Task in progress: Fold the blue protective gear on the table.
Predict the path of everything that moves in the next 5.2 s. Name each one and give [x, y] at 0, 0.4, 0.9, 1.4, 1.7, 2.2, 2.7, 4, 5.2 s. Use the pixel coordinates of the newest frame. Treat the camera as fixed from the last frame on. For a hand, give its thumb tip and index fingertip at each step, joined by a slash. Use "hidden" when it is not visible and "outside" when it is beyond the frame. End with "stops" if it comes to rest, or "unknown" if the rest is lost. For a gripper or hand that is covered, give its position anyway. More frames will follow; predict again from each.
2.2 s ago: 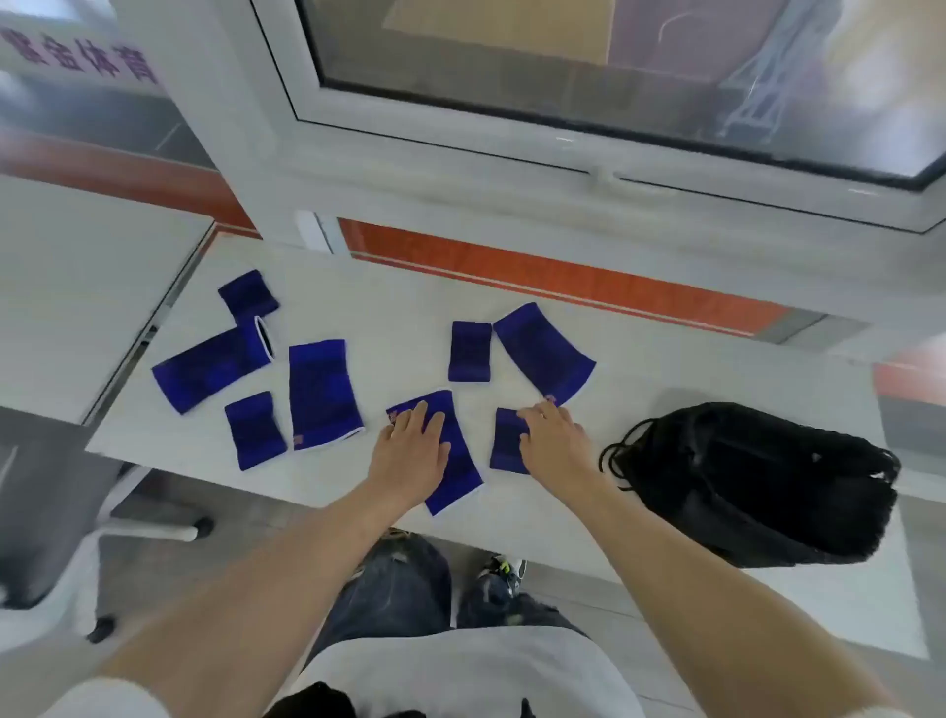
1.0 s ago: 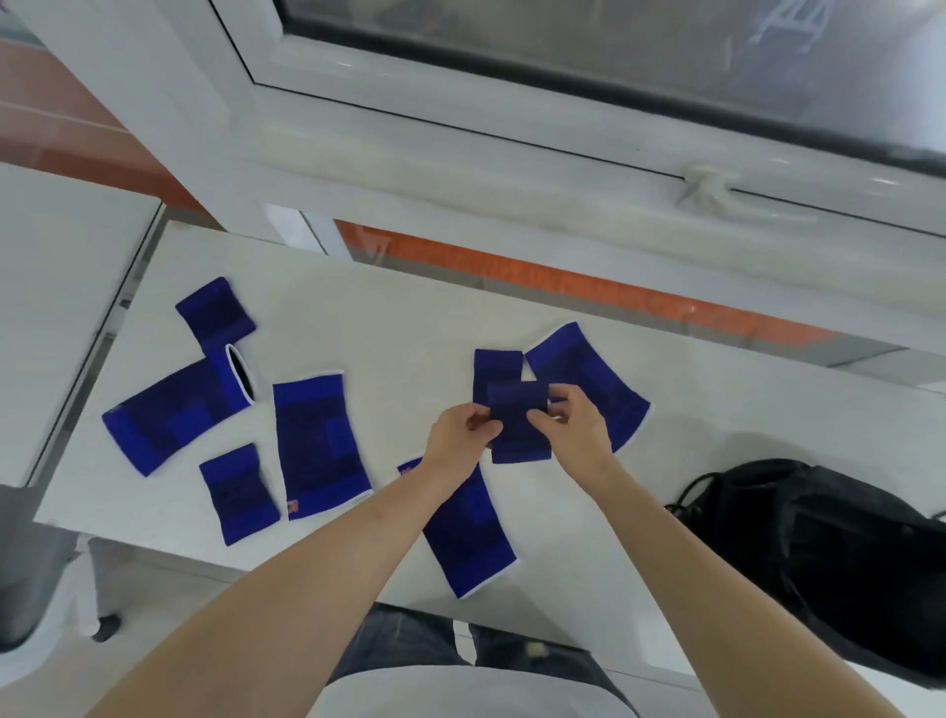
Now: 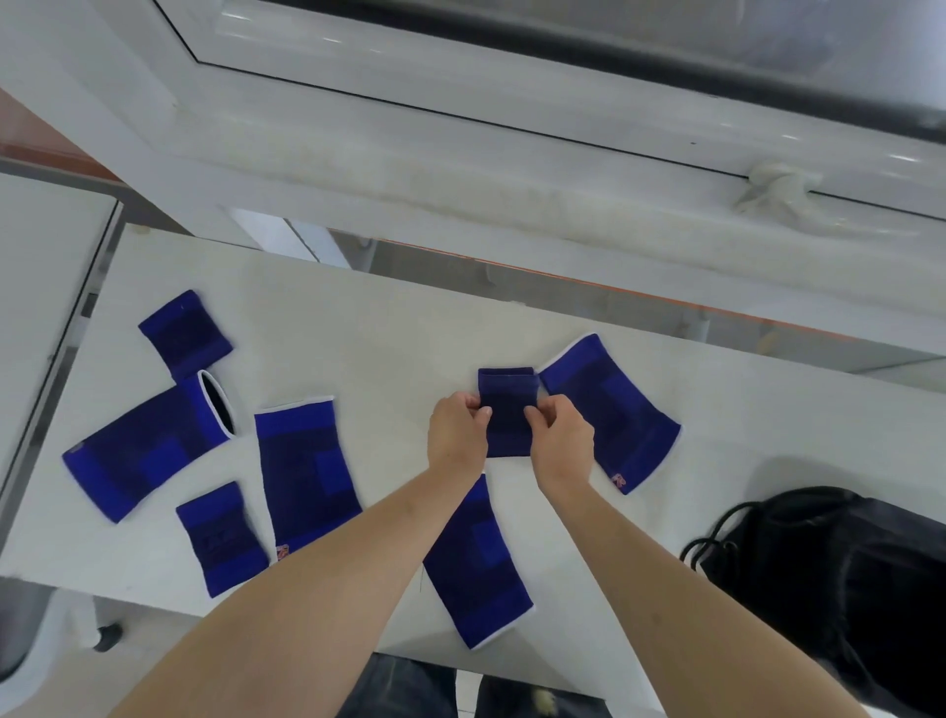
small blue wrist sleeve: [507, 415] [506, 420] [480, 384] [464, 422] [464, 416] [466, 417] [475, 415] [472, 407] [472, 407]
small blue wrist sleeve: [507, 388] [507, 412] [483, 382] [468, 415] [467, 411] [469, 412] [477, 414] [472, 407] [472, 407]
left hand: [481, 406]/[478, 404] [495, 407]/[486, 398] [450, 396]/[453, 377] [440, 432]/[439, 412] [441, 403]/[434, 397] [446, 408]/[433, 398] [427, 432]/[457, 416] [354, 540]/[353, 500] [177, 562]/[172, 514]
right hand: [534, 405]/[536, 413] [530, 410]/[533, 413] [504, 396]/[502, 374] [481, 431]/[487, 423] [484, 408]/[496, 410] [485, 411]/[502, 399] [489, 426]/[492, 401] [454, 500]/[453, 476] [225, 507]/[231, 480]

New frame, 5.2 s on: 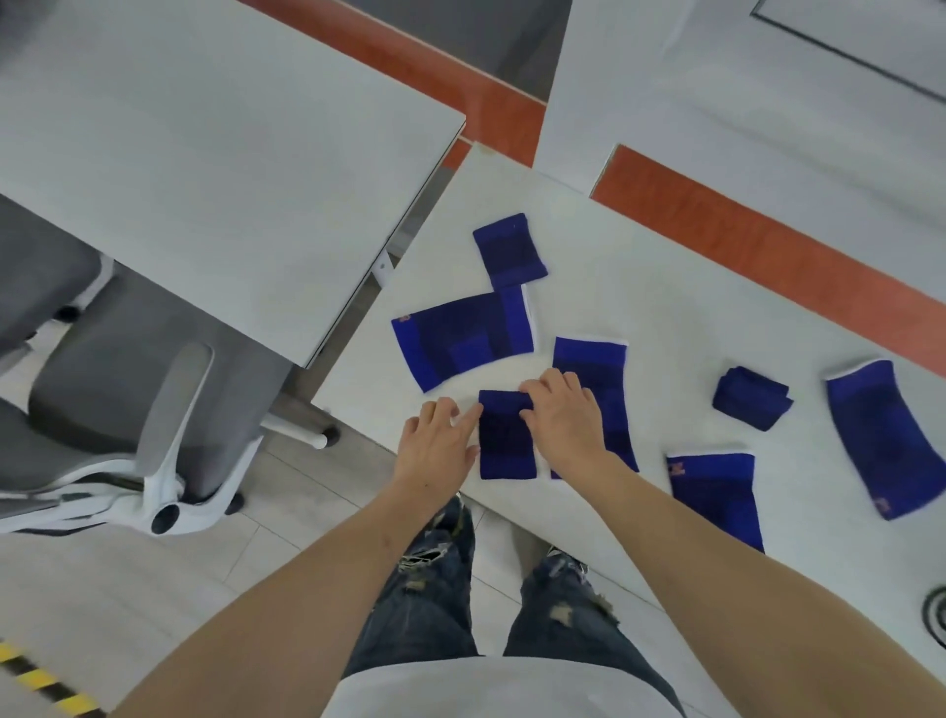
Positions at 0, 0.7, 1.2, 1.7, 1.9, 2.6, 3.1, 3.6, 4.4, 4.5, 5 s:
small blue hand sleeve: [506, 435] [509, 319] [509, 240] [506, 249] [506, 248] [518, 232] [537, 209] [530, 234] [523, 239] [523, 238] [532, 238]
small blue hand sleeve: [510, 250] [510, 250] [510, 250] [510, 250] [510, 250] [510, 240] [537, 219] [529, 238] [523, 244] [523, 243] [531, 241]
left hand: [476, 441]/[475, 400] [483, 304]/[485, 304] [481, 247]/[488, 236] [481, 255]/[476, 245] [477, 253]/[472, 246] [500, 223]/[502, 228] [504, 216]/[507, 204] [504, 244]/[507, 243] [507, 243]/[492, 238] [509, 240]/[495, 234] [509, 266]/[521, 241]
right hand: [523, 408]/[526, 387] [536, 297]/[541, 287] [534, 225]/[533, 227] [530, 235]/[530, 240] [529, 234]/[530, 239] [535, 209]/[541, 218] [561, 227]/[551, 204] [544, 248]/[544, 241] [553, 254]/[544, 230] stops

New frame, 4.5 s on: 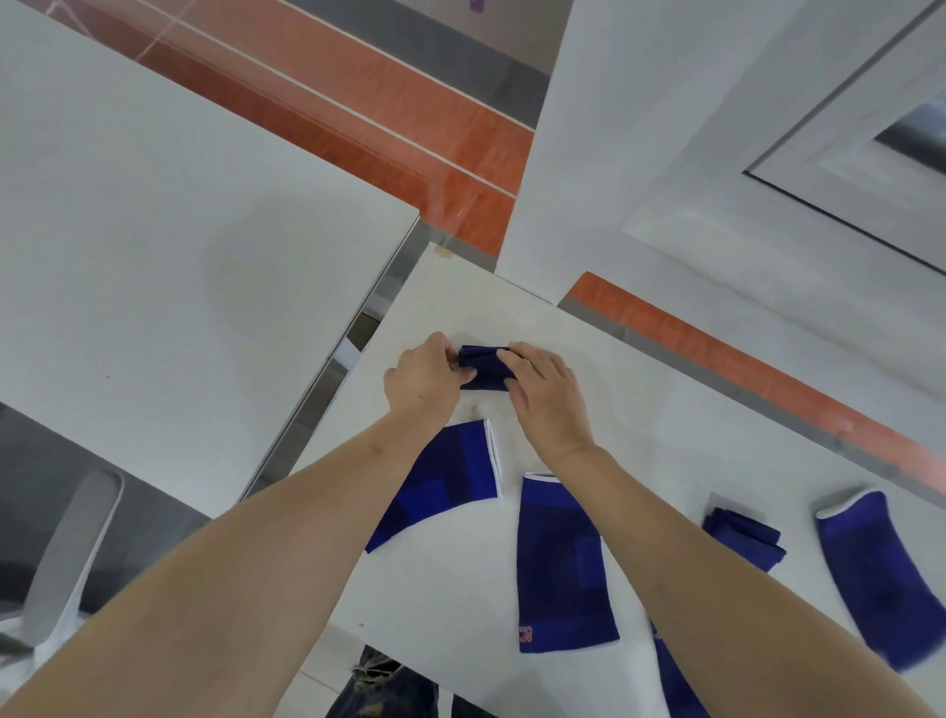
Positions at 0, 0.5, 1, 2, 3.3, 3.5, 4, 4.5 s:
long blue sleeve with white trim: [440, 474] [440, 474] [440, 474] [407, 532] hidden hidden hidden hidden
long blue sleeve with white trim: [563, 565] [563, 565] [563, 565] [563, 565] [532, 534] [516, 514] [458, 525] [443, 518]
left hand: [469, 366]/[452, 359] [469, 403]/[482, 366] [471, 407]/[486, 371] [434, 496]/[449, 451] [505, 593]/[500, 552] [492, 582]/[491, 560] [403, 495]/[410, 499] [397, 497]/[404, 482]
right hand: [518, 385]/[510, 355] [515, 377]/[511, 348] [515, 377]/[510, 347] [558, 490]/[551, 467] [567, 553]/[573, 546] [559, 535]/[558, 528] [483, 543]/[492, 543] [482, 525]/[473, 527]

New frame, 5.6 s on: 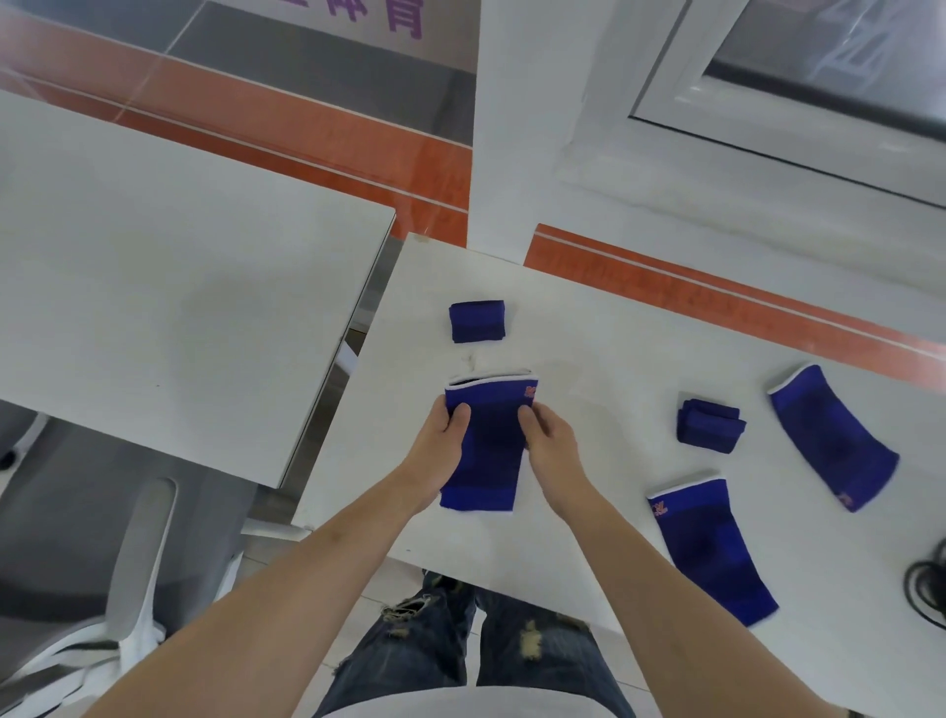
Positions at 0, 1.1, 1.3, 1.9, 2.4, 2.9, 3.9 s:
long blue sleeve with white trim: [488, 441] [510, 454] [509, 455] [516, 453] [516, 452] [497, 449] [497, 449]
long blue sleeve with white trim: [488, 444] [506, 454] [506, 455] [513, 453] [514, 453] [497, 449] [497, 449]
long blue sleeve with white trim: [832, 437] [832, 437] [832, 437] [832, 437] [832, 437] [832, 437] [845, 455]
left hand: [465, 404]/[475, 395] [484, 454]/[469, 422] [484, 460]/[465, 416] [501, 464]/[498, 419] [501, 467]/[498, 418] [581, 488]/[579, 447] [714, 552]/[737, 505]
right hand: [525, 412]/[509, 415] [539, 449]/[540, 455] [539, 449]/[558, 447] [533, 472]/[533, 431] [531, 469]/[532, 427] [665, 503]/[658, 482] [850, 526]/[848, 527]

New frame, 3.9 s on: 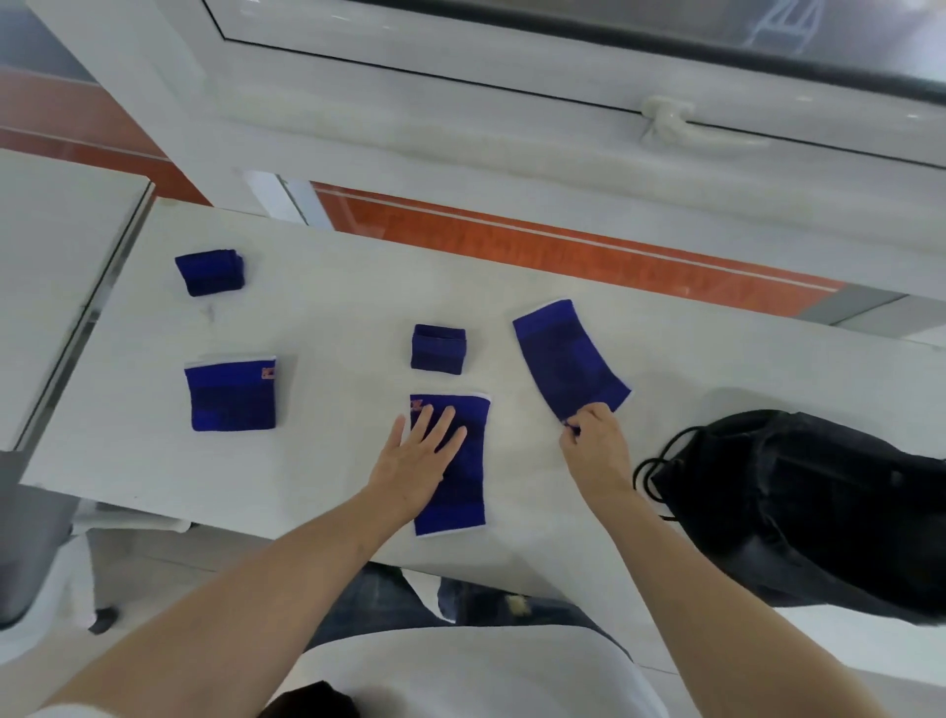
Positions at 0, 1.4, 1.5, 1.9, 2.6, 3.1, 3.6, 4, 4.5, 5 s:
long blue sleeve with white trim: [449, 463] [429, 466] [429, 466] [438, 468] [450, 468] [453, 459] [457, 415] [477, 410] [475, 448] [479, 440]
long blue sleeve with white trim: [568, 364] [449, 468] [447, 464] [441, 465] [452, 468] [455, 458] [459, 415] [478, 411] [475, 453] [479, 441]
left hand: [438, 470]/[460, 422] [418, 492]/[411, 462] [420, 498]/[410, 464] [414, 500]/[408, 457] [429, 516]/[405, 453] [423, 414]/[439, 421] [417, 409]/[438, 387] [427, 448]/[450, 419] [434, 455]/[440, 449] [446, 453]/[458, 430]
right hand: [571, 430]/[571, 432] [480, 405]/[478, 400] [476, 402]/[473, 399] [468, 396]/[465, 397] [468, 410]/[469, 400] [475, 412]/[478, 393] [491, 398]/[481, 391] [524, 443]/[509, 418] [498, 466]/[499, 456] [502, 439]/[515, 451]

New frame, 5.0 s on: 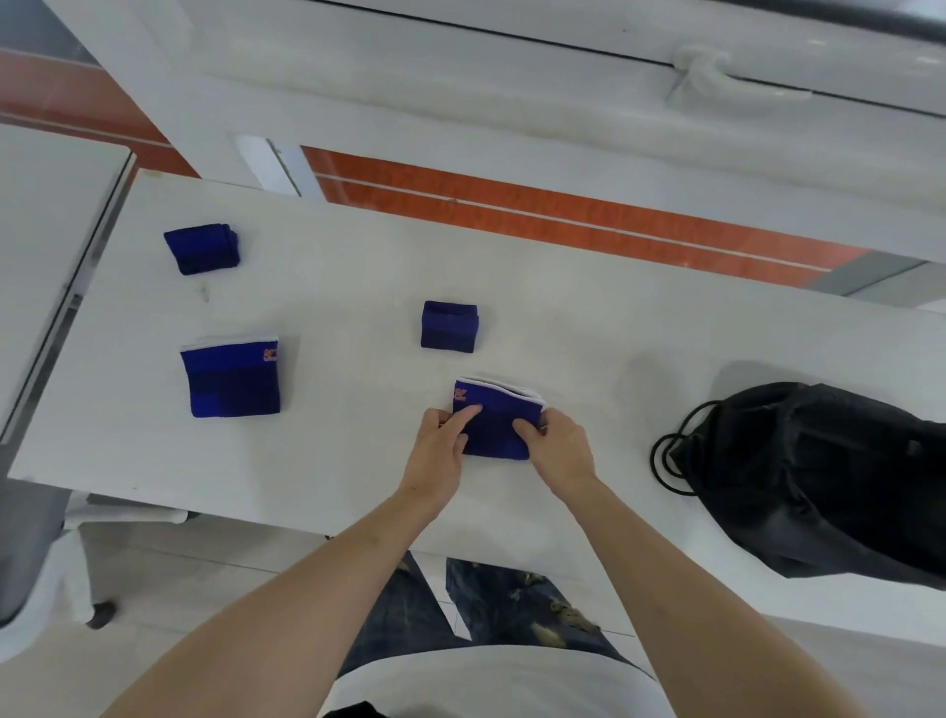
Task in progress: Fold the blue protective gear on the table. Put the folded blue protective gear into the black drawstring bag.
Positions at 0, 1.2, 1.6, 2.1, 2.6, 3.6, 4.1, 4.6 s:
small blue wrist sleeve: [449, 327] [449, 327] [449, 327] [436, 326] [350, 327] [292, 307] [318, 319] [623, 531]
small blue wrist sleeve: [449, 327] [449, 327] [449, 327] [436, 326] [350, 327] [292, 307] [318, 319] [623, 531]
small blue hand sleeve: [203, 249] [203, 249] [203, 249] [203, 249] [203, 249] [222, 262] [252, 275] [585, 467]
small blue hand sleeve: [203, 249] [203, 249] [203, 249] [203, 249] [203, 249] [222, 262] [252, 275] [585, 467]
left hand: [462, 433]/[473, 410] [493, 438]/[491, 392] [466, 403]/[462, 382] [366, 387]/[362, 367] [238, 328]/[242, 307] [217, 289]/[209, 243] [242, 275]/[236, 240] [569, 475]/[578, 416]
right hand: [519, 418]/[531, 429] [514, 434]/[521, 389] [513, 408]/[510, 389] [452, 342]/[449, 302] [356, 336]/[369, 308] [300, 310]/[308, 296] [330, 321]/[341, 307] [636, 544]/[651, 541]

